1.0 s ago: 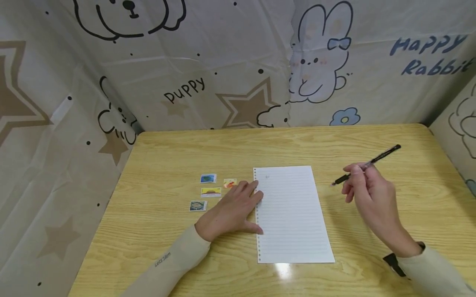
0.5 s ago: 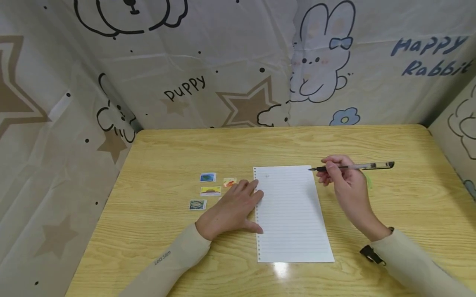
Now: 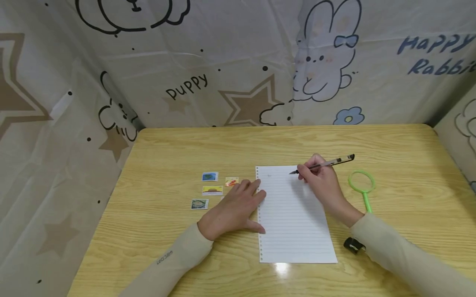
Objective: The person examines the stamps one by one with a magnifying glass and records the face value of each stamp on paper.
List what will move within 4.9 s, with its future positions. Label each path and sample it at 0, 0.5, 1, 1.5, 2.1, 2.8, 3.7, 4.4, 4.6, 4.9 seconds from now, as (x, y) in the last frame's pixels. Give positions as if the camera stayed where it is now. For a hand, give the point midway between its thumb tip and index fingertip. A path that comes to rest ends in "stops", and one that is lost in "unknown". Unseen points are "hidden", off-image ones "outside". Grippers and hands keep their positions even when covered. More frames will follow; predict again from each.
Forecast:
black gel pen: (323, 165) (308, 164) (305, 163) (306, 164) (308, 164) (311, 163) (321, 165) (334, 168) (337, 172) (342, 179)
right hand: (298, 167) (288, 167) (286, 168) (288, 169) (289, 169) (292, 168) (308, 161) (328, 163) (332, 170) (334, 181)

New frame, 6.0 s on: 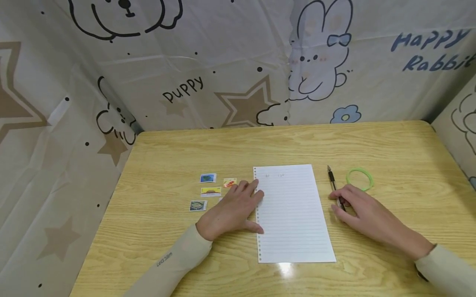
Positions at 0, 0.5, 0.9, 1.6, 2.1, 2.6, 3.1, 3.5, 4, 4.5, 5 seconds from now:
black gel pen: (337, 192) (333, 194) (332, 194) (328, 197) stops
green magnifying glass: (361, 182) (361, 182) (361, 182) (361, 182) (362, 184) (360, 182) (328, 172) (293, 164) (253, 170) (229, 180) (221, 191)
left hand: (260, 215) (260, 215) (258, 213) (227, 196) (215, 192) (212, 192) stops
right hand: (326, 201) (328, 200) (327, 199) (356, 198) (363, 198) (365, 196) (338, 184) (308, 178) (273, 181) (250, 190) (241, 198)

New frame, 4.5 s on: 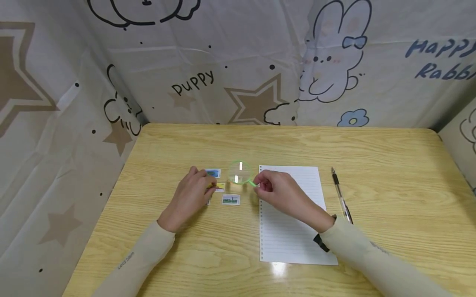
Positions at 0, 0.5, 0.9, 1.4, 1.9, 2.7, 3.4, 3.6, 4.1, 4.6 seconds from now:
green magnifying glass: (241, 175) (231, 186) (227, 188) (235, 182) (256, 170) (312, 162) (353, 173) (361, 179) (369, 188) (371, 190)
left hand: (215, 188) (215, 187) (214, 186) (216, 187) (215, 187) (215, 187) (229, 190) (238, 194) (259, 203) (267, 214)
right hand: (255, 187) (245, 195) (243, 197) (248, 192) (268, 184) (315, 178) (351, 190) (359, 195) (367, 201) (369, 202)

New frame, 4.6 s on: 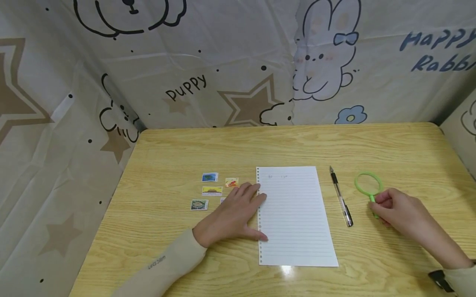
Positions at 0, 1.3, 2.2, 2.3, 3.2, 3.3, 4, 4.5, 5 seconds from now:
black gel pen: (341, 196) (339, 201) (343, 180) (355, 181) (340, 176) (335, 174) (320, 168) (321, 171) (326, 169)
right hand: (370, 200) (330, 194) (340, 173) (341, 171) (320, 168) (316, 169) (306, 169) stops

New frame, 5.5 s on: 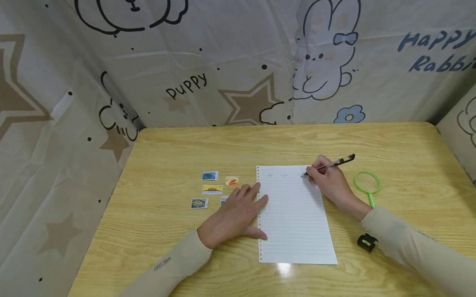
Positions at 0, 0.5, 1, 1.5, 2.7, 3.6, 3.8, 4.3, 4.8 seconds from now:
black gel pen: (329, 166) (330, 165) (335, 162) (334, 167) (346, 182) (337, 197) stops
left hand: (266, 217) (266, 217) (266, 217) (266, 217) (266, 217) (265, 216) (266, 217) (256, 203) (232, 183)
right hand: (308, 170) (310, 168) (312, 165) (321, 159) (338, 180) (328, 201) (329, 203) (331, 200) (330, 198)

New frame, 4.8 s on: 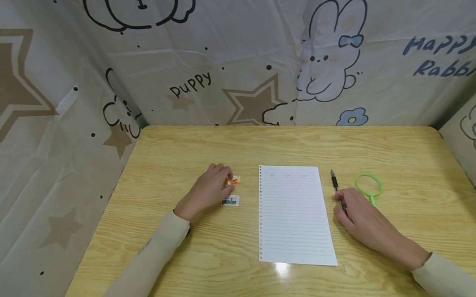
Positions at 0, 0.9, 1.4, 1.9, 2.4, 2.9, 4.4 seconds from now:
green magnifying glass: (370, 189) (370, 188) (366, 187) (341, 179) (311, 169) (284, 167) (244, 179)
right hand: (332, 200) (365, 202) (370, 201) (347, 193) (319, 185) (296, 181) (260, 189)

